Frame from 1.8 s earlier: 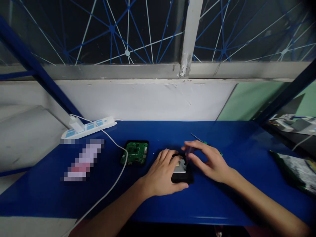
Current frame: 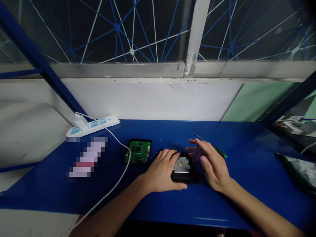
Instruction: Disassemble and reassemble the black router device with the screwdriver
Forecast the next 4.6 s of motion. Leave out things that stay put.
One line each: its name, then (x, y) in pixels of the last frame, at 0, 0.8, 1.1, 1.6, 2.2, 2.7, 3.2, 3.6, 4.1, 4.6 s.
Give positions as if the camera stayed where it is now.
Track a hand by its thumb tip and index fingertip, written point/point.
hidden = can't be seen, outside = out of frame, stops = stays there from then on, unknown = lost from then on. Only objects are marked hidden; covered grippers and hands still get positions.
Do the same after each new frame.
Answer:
right hand: (202, 158)/(196, 142) (195, 157)/(195, 144) (201, 158)/(197, 140) (199, 159)/(193, 145) (195, 160)/(194, 147) (195, 164)/(196, 150) (194, 162)/(195, 149) (201, 157)/(198, 142) (194, 158)/(194, 148) (195, 153)/(195, 139)

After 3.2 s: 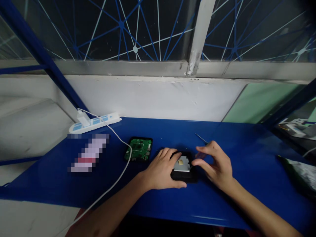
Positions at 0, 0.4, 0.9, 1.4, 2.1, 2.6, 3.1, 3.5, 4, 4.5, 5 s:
purple and red screwdriver: (197, 157) (197, 157) (196, 157) (197, 151) (162, 132) (170, 131) (190, 140) (186, 146) (185, 148) stops
left hand: (186, 191)/(184, 155) (186, 190)/(185, 155) (186, 190)/(184, 155) (187, 190)/(185, 155) (191, 188)/(183, 161) (192, 189)/(182, 156) (184, 190)/(177, 150) (180, 191)/(175, 158) (179, 189)/(173, 159) stops
right hand: (194, 161)/(196, 148) (202, 157)/(199, 141) (194, 157)/(195, 147) (196, 152)/(196, 138) (159, 135)/(157, 126) (169, 134)/(167, 123) (195, 135)/(200, 125) (190, 141)/(193, 132) (189, 144)/(191, 134) stops

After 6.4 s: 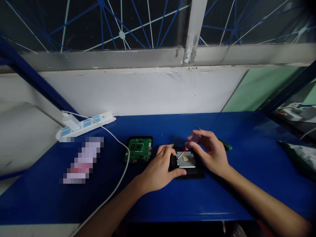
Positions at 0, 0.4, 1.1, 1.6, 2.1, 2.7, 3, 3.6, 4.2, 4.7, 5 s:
purple and red screwdriver: (189, 146) (189, 146) (195, 142) (195, 143) (195, 143) (194, 144) (194, 145) (189, 148) (184, 146) (180, 149) (180, 145)
left hand: (184, 173)/(177, 158) (176, 161)/(176, 160) (176, 153)/(175, 154) (176, 154)/(175, 154) (176, 154)/(178, 153) (177, 153)/(176, 155) (178, 154)/(177, 156) (177, 165)/(181, 151) (187, 186)/(181, 147) (186, 185)/(185, 152) (187, 185)/(183, 149)
right hand: (191, 145)/(193, 133) (192, 145)/(195, 133) (202, 140)/(210, 129) (204, 138)/(212, 129) (202, 141)/(210, 131) (201, 142)/(209, 131) (200, 144)/(207, 132) (192, 148)/(194, 135) (190, 149)/(187, 134) (179, 152)/(178, 139) (184, 149)/(180, 134)

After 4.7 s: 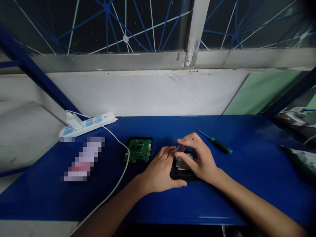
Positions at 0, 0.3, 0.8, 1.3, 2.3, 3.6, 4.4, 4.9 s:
right hand: (179, 154)/(177, 141) (183, 151)/(180, 135) (183, 152)/(182, 136) (185, 151)/(184, 135) (184, 152)/(184, 137) (184, 155)/(181, 139) stops

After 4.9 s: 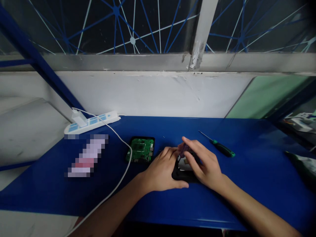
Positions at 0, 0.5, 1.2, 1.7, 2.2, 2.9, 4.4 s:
purple and red screwdriver: (182, 150) (181, 151) (196, 138) (198, 136) (204, 139) stops
black router cover with metal plate: (186, 166) (186, 166) (188, 165) (189, 166) (189, 167) (218, 174) (219, 175)
green circuit board: (141, 149) (141, 149) (141, 149) (141, 149) (141, 149) (141, 149) (177, 173)
black router base shell: (141, 151) (141, 151) (141, 151) (141, 151) (141, 151) (141, 151) (178, 175)
left hand: (187, 190)/(187, 151) (187, 190)/(187, 156) (188, 189)/(185, 152) (188, 190)/(184, 152) (189, 192)/(185, 152) (224, 203)/(210, 156) (176, 202)/(174, 148)
right hand: (187, 155)/(183, 138) (183, 154)/(179, 143) (192, 138)/(193, 123) (196, 135)/(197, 133) (214, 130)/(213, 126) (218, 128)/(214, 126) (214, 131)/(210, 129)

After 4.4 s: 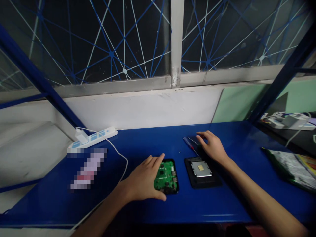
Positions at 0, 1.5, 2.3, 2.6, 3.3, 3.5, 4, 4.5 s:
green circuit board: (165, 176) (171, 168) (171, 167) (172, 159) (172, 158) (172, 157) stops
black router base shell: (166, 178) (171, 172) (171, 172) (171, 176) stops
left hand: (166, 203)/(164, 155) (169, 192)/(167, 152) (168, 195)/(167, 151) (168, 189)/(162, 142) (167, 175)/(164, 141) (168, 173)/(162, 140) (168, 171)/(164, 141) (169, 172)/(167, 143)
right hand: (197, 136)/(196, 135) (185, 190)/(183, 166) (188, 171)/(176, 151) (188, 164)/(181, 144) (186, 166)/(180, 143) (182, 175)/(178, 142) (182, 170)/(179, 139) (181, 169)/(178, 140)

